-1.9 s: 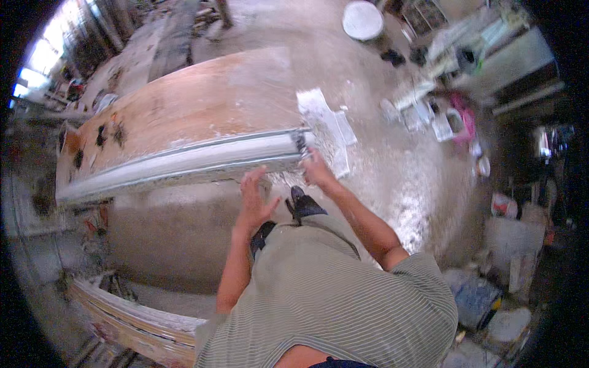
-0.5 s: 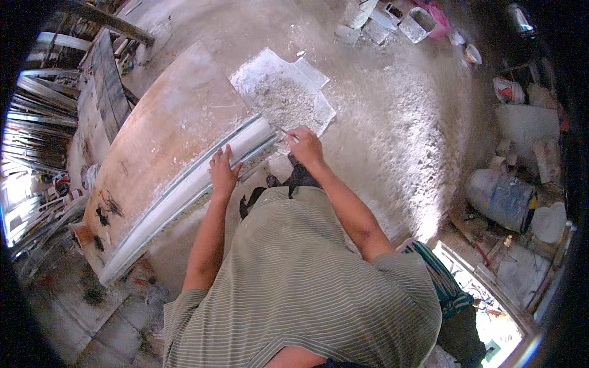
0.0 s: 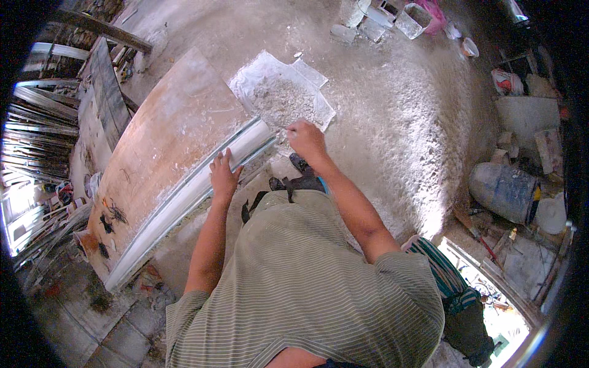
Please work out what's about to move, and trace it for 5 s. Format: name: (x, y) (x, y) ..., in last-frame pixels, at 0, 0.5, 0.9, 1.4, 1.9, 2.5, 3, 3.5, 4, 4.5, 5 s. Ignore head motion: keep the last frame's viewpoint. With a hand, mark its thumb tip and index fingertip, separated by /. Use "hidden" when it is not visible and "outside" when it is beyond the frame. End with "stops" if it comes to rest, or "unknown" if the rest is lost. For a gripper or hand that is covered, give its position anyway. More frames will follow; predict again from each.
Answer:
metal putty knife: (284, 128) (280, 127) (286, 128) (302, 106) (289, 119) (290, 114) (278, 125) (290, 119) (291, 132) (263, 124) (222, 150)
left hand: (241, 168)/(227, 149) (241, 168)/(229, 150) (239, 170)/(227, 151) (239, 169)/(226, 150) (238, 171)/(226, 152) (238, 168)/(225, 149) (238, 168)/(225, 149) (237, 167)/(225, 148) (239, 167)/(227, 148) (228, 199)/(214, 191) (232, 217)/(220, 212)
right hand: (287, 133)/(289, 130) (287, 128)/(288, 127) (291, 128)/(295, 131) (306, 113)/(305, 112) (294, 121)/(295, 120) (296, 114)/(297, 117) (285, 118)/(288, 121) (295, 119)/(297, 121) (297, 138)/(298, 136) (276, 125)/(272, 123) (235, 145)/(228, 146)

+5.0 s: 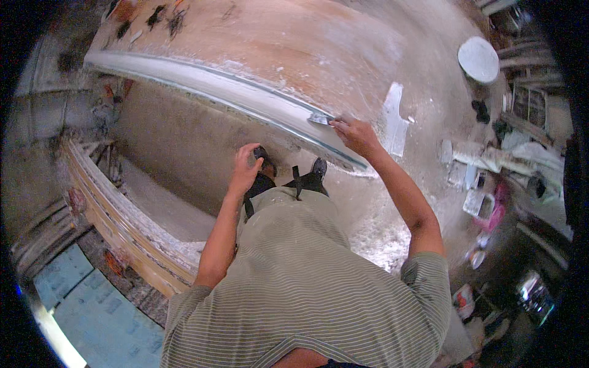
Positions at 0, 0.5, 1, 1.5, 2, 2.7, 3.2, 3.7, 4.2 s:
metal putty knife: (327, 120) (226, 72) (243, 79) (158, 60) (118, 52) (96, 54) (97, 53) (101, 51) (92, 52)
left hand: (260, 160)/(257, 145) (219, 121)/(212, 103) (196, 96)/(184, 81) (161, 85)/(150, 75) (127, 77)/(121, 70) (98, 74)/(94, 70) (92, 66)/(89, 62) (89, 66)/(87, 61) (85, 60)/(88, 57)
right hand: (338, 131)/(333, 124) (230, 76)/(237, 75) (255, 83)/(240, 77) (164, 61)/(160, 60) (120, 52)/(122, 50) (98, 54)/(99, 53) (98, 55)/(98, 53) (99, 54)/(102, 53) (91, 57)/(93, 54)

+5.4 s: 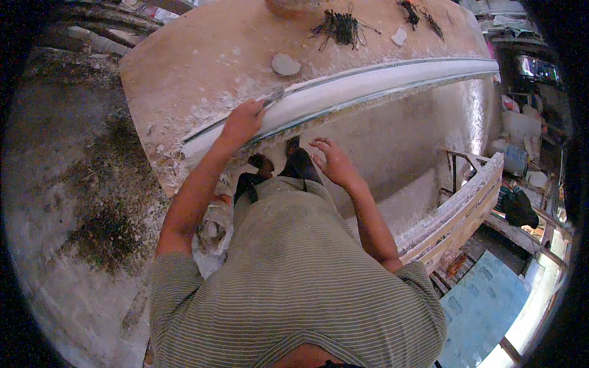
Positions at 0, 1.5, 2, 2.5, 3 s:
metal putty knife: (271, 98) (349, 69) (349, 74) (405, 63) (435, 59)
left hand: (263, 111)/(262, 103) (349, 76)/(342, 70) (351, 82)/(343, 76) (404, 69)/(399, 63) (435, 64)/(430, 61)
right hand: (314, 158)/(313, 144) (370, 90)/(366, 93) (397, 107)/(394, 105) (428, 92)/(422, 91) (436, 83)/(430, 81)

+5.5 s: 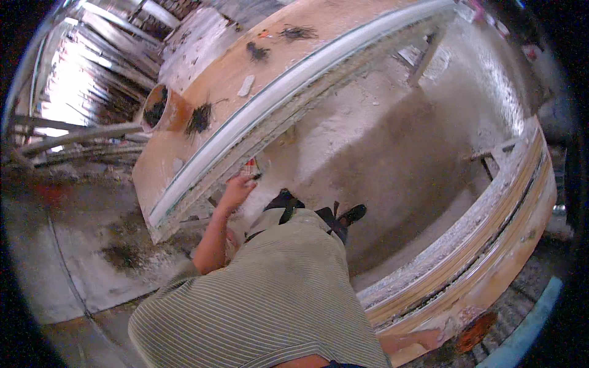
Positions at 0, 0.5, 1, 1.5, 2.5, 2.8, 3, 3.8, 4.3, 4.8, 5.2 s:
metal putty knife: (253, 177) (203, 199) (173, 248) (155, 251) (148, 196) (143, 200) (153, 194) (159, 202) (159, 212) (159, 216) (150, 206)
plaster-crusted paintbrush: (451, 328) (372, 107) (186, 179) (156, 221) (159, 206) (160, 201) stops
left hand: (253, 181)/(250, 173) (208, 208)/(209, 202) (185, 254)/(186, 254) (164, 256)/(165, 255) (171, 218)/(162, 212) (181, 220)/(169, 212) (181, 220)/(171, 212) (182, 222)/(172, 212) (183, 223)/(176, 212) (186, 223)/(183, 216) (179, 223)/(172, 213)
right hand: (452, 307)/(454, 307) (355, 106)/(359, 99) (180, 177)/(182, 177) (155, 219)/(155, 217) (149, 206)/(146, 199) (128, 199)/(128, 194) (133, 190)/(133, 185) (139, 191)/(139, 186) (140, 198)/(139, 193) (143, 206)/(141, 199) (133, 199)/(132, 192)

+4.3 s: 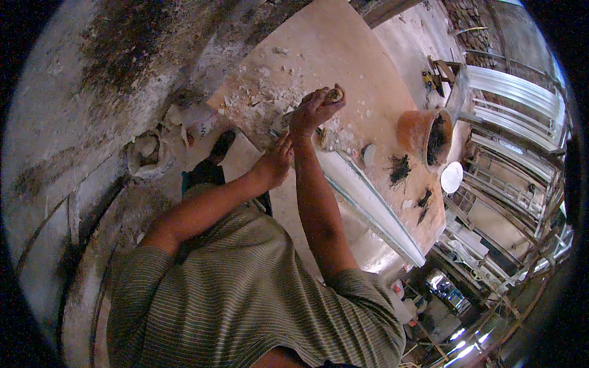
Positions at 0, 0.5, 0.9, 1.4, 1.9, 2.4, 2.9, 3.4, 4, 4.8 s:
metal putty knife: (294, 117) (287, 120) (315, 114) (257, 142) (247, 107) (239, 103) (246, 81) (264, 87) (401, 228) (401, 228)
plaster-crusted paintbrush: (322, 138) (322, 138) (322, 138) (322, 138) (328, 127) (311, 107) (321, 123) (295, 107) (325, 134) (332, 179)
left hand: (284, 166)/(293, 142) (282, 167)/(284, 149) (284, 163)/(293, 140) (275, 130)/(281, 120) (248, 123)/(248, 91) (243, 119)/(237, 98) (239, 94)/(237, 71) (250, 98)/(248, 82) (268, 334)/(299, 327) (303, 340)/(329, 343)
right hand: (332, 88)/(342, 86) (312, 92)/(329, 87) (347, 96)/(361, 94) (310, 140)/(334, 131) (328, 134)/(350, 138) (310, 117)/(328, 111) (308, 123)/(317, 115) (292, 108)/(298, 103) (324, 137)/(326, 131) (327, 175)/(332, 172)

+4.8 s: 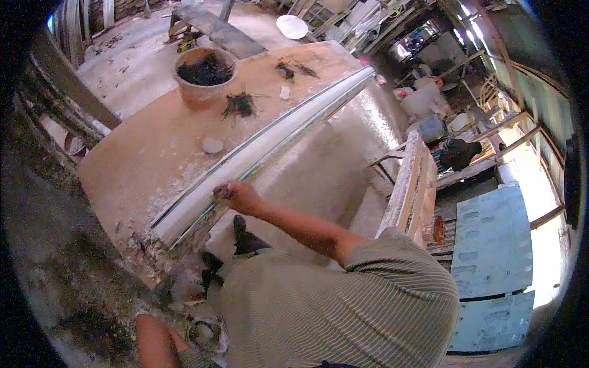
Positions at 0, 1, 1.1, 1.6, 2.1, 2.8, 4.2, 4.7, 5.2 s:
metal putty knife: (143, 248) (144, 240) (145, 238) (137, 245) (123, 251) (170, 214) (251, 167) (262, 156) (293, 129)
plaster-crusted paintbrush: (223, 192) (252, 171) (250, 182) (240, 196) (259, 145) (257, 137) (323, 169) (332, 166) (324, 175)
left hand: (227, 344)/(229, 332) (151, 236)/(146, 235) (153, 235)/(147, 236) (146, 245)/(137, 246) (133, 256)/(124, 256) (173, 236)/(164, 229) (241, 177)/(242, 172) (253, 165)/(253, 160) (290, 133)/(288, 130)
right hand: (216, 200)/(215, 193) (247, 173)/(249, 166) (243, 183)/(243, 176) (232, 200)/(230, 191) (248, 152)/(246, 147) (253, 144)/(249, 142) (324, 170)/(325, 168) (333, 168)/(333, 166) (326, 178)/(326, 177)

